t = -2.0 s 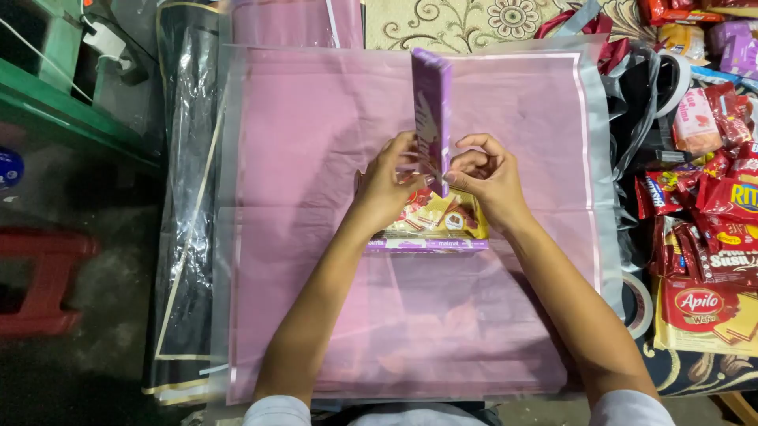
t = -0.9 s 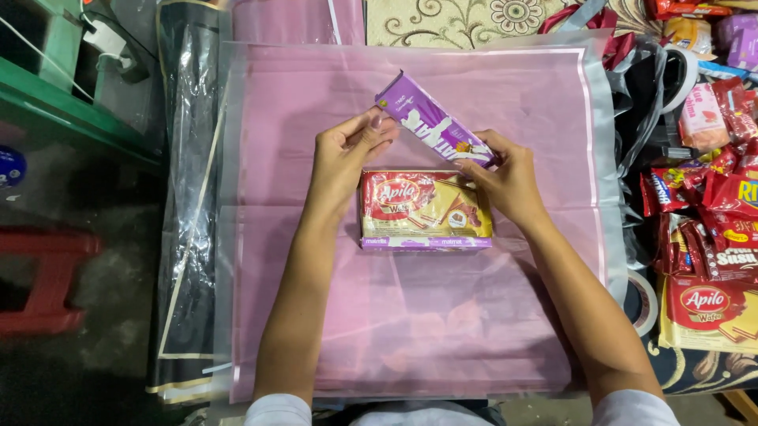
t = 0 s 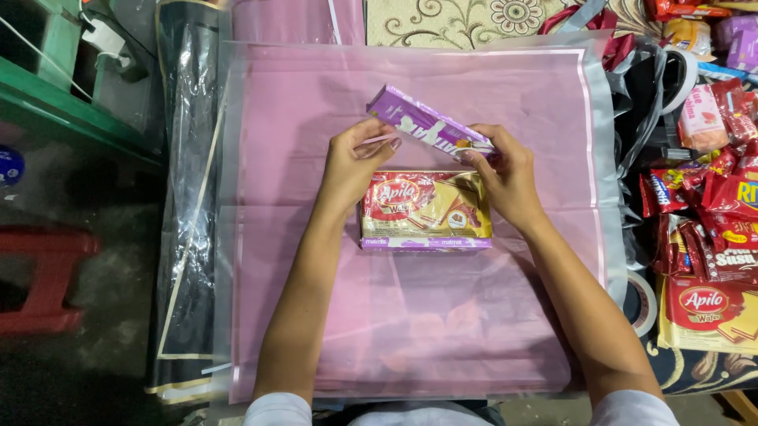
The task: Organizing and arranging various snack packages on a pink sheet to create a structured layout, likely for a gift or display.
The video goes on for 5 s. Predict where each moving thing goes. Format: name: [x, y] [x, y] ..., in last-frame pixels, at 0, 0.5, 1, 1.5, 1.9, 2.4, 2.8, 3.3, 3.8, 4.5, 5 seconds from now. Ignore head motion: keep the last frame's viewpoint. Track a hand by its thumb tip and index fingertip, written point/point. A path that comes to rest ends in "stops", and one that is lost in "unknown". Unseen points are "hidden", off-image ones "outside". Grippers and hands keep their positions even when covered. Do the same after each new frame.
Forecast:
purple snack box: [430, 124] [426, 143] [427, 150] [427, 160] [426, 161] [428, 161] [429, 163] [425, 162] stops
left hand: [401, 143]/[389, 124] [396, 148]/[400, 141] [373, 170]/[357, 130] [406, 183]/[407, 148] [406, 183]/[402, 160] [404, 183]/[403, 161] [408, 182]/[401, 160] stops
right hand: [464, 150]/[467, 130] [465, 158]/[456, 147] [462, 155]/[470, 135] [457, 175]/[462, 153] [449, 206]/[468, 151] [450, 205]/[474, 157] [449, 202]/[472, 156] [641, 117]/[640, 117] [678, 125]/[670, 147] [663, 166]/[676, 185] [689, 168]/[693, 183]

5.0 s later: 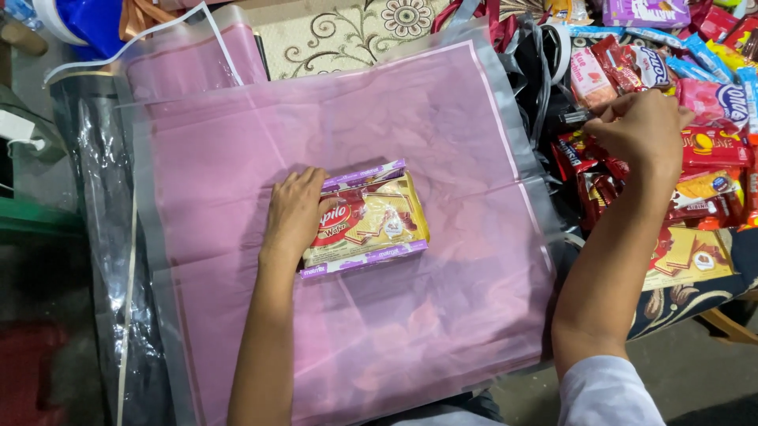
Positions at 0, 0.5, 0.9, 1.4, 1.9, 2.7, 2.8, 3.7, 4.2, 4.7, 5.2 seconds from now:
strip of clear tape: [590, 116] [594, 99] [480, 122] [371, 193] [395, 198] [396, 210] [393, 213] [370, 194] stops
right hand: [594, 128]/[600, 142] [591, 104]/[589, 111] [485, 129]/[477, 120] [384, 199]/[373, 185] [405, 206]/[402, 194] [404, 225]/[394, 217] [400, 229]/[394, 222] [396, 202]/[369, 190] [390, 199]/[368, 184] [392, 210]/[372, 190] [382, 199]/[372, 185]

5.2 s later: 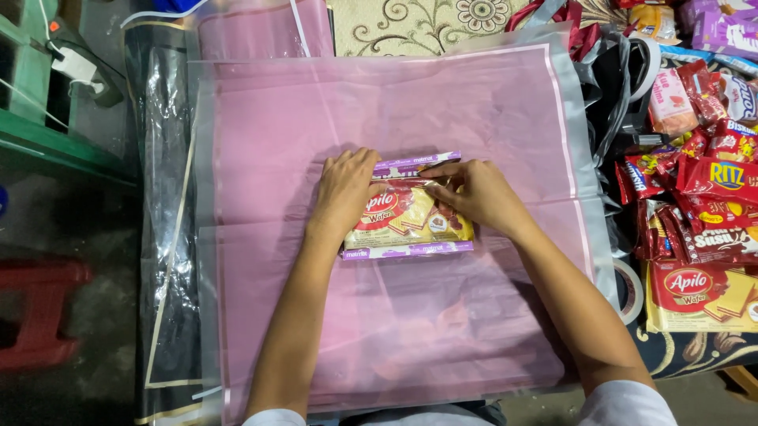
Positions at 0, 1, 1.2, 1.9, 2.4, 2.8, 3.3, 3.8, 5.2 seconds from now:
right hand: [431, 190]/[422, 176] [443, 183]/[442, 178] [440, 181]/[438, 176] [441, 172]/[442, 166] [439, 181]/[437, 179] [435, 195]/[436, 191] [449, 194]/[447, 149] [437, 182]/[443, 159] [647, 103]/[638, 105]

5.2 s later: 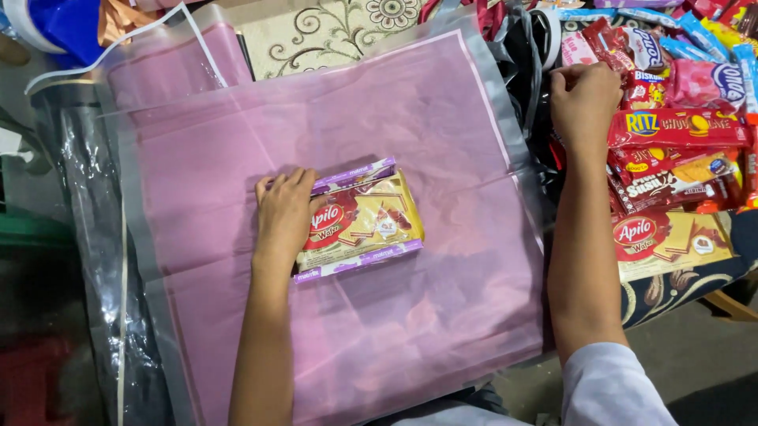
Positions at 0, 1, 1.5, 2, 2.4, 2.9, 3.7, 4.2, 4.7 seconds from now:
purple snack box: [342, 181] [341, 181] [340, 180] [339, 179] [339, 178] [339, 179] [333, 182] [328, 182] [328, 185]
strip of clear tape: hidden [567, 75] [574, 94] [570, 107] [568, 106] [573, 72] [397, 169] [349, 199] [326, 193]
left hand: [332, 200]/[314, 187] [329, 202]/[314, 186] [330, 199]/[314, 187] [328, 200]/[313, 187] [330, 200]/[313, 186] [329, 201]/[315, 181] [313, 201]/[306, 182] [346, 205]/[340, 196] [312, 187]/[314, 185]
right hand: [559, 71]/[553, 74] [576, 66]/[569, 90] [580, 89]/[581, 100] [560, 116]/[577, 102] [562, 117]/[576, 101] [570, 80]/[576, 51] [404, 178]/[387, 111] [350, 217]/[329, 154] [354, 208]/[338, 172]

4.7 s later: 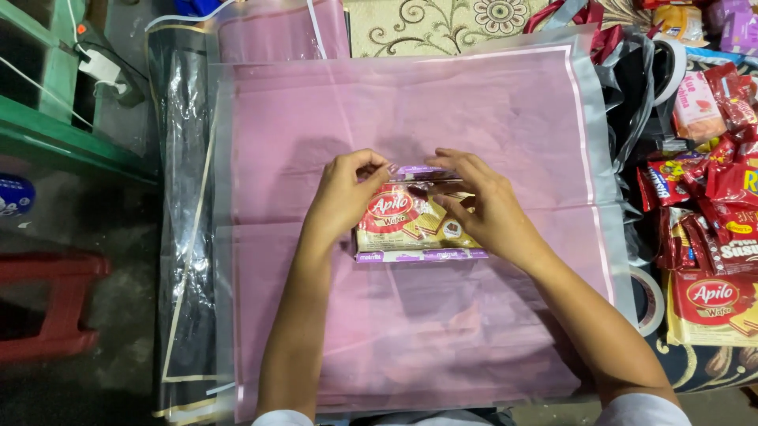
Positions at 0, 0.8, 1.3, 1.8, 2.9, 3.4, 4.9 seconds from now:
strip of clear tape: [409, 180] [388, 181] [387, 181] hidden hidden hidden hidden
left hand: [393, 172]/[395, 170] [384, 165]/[379, 178] [382, 166]/[386, 155] [385, 169]/[389, 170] stops
right hand: [434, 200]/[429, 162] [405, 194]/[410, 193] [399, 197]/[406, 199] [396, 190]/[400, 190] [398, 200]/[399, 198] [400, 202]/[394, 195] [397, 189]/[405, 188]

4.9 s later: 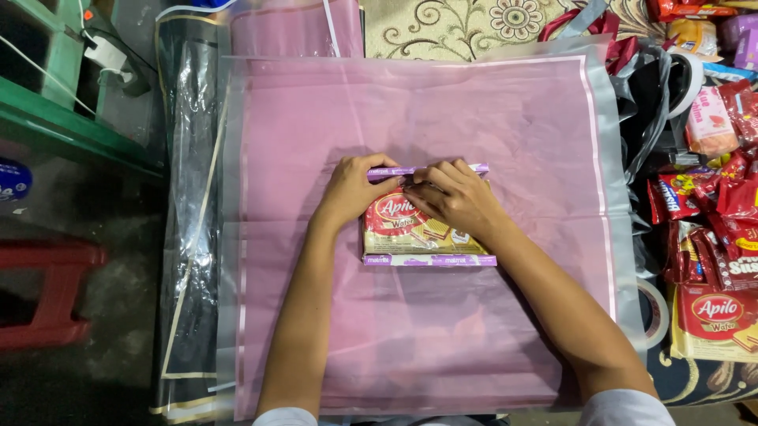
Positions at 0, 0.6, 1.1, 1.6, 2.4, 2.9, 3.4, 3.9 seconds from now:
left hand: [399, 182]/[400, 170] [398, 182]/[401, 169] [404, 181]/[403, 173] [350, 141]/[348, 124] [361, 178]/[348, 124] [378, 152]/[364, 114] [672, 270]/[705, 240] [651, 256]/[678, 241]
right hand: [408, 192]/[416, 192] [405, 202]/[421, 198] [412, 187]/[419, 187] [422, 177]/[426, 179] [421, 170]/[434, 175] [540, 198]/[541, 194] [691, 215]/[690, 216] [691, 229]/[744, 200]

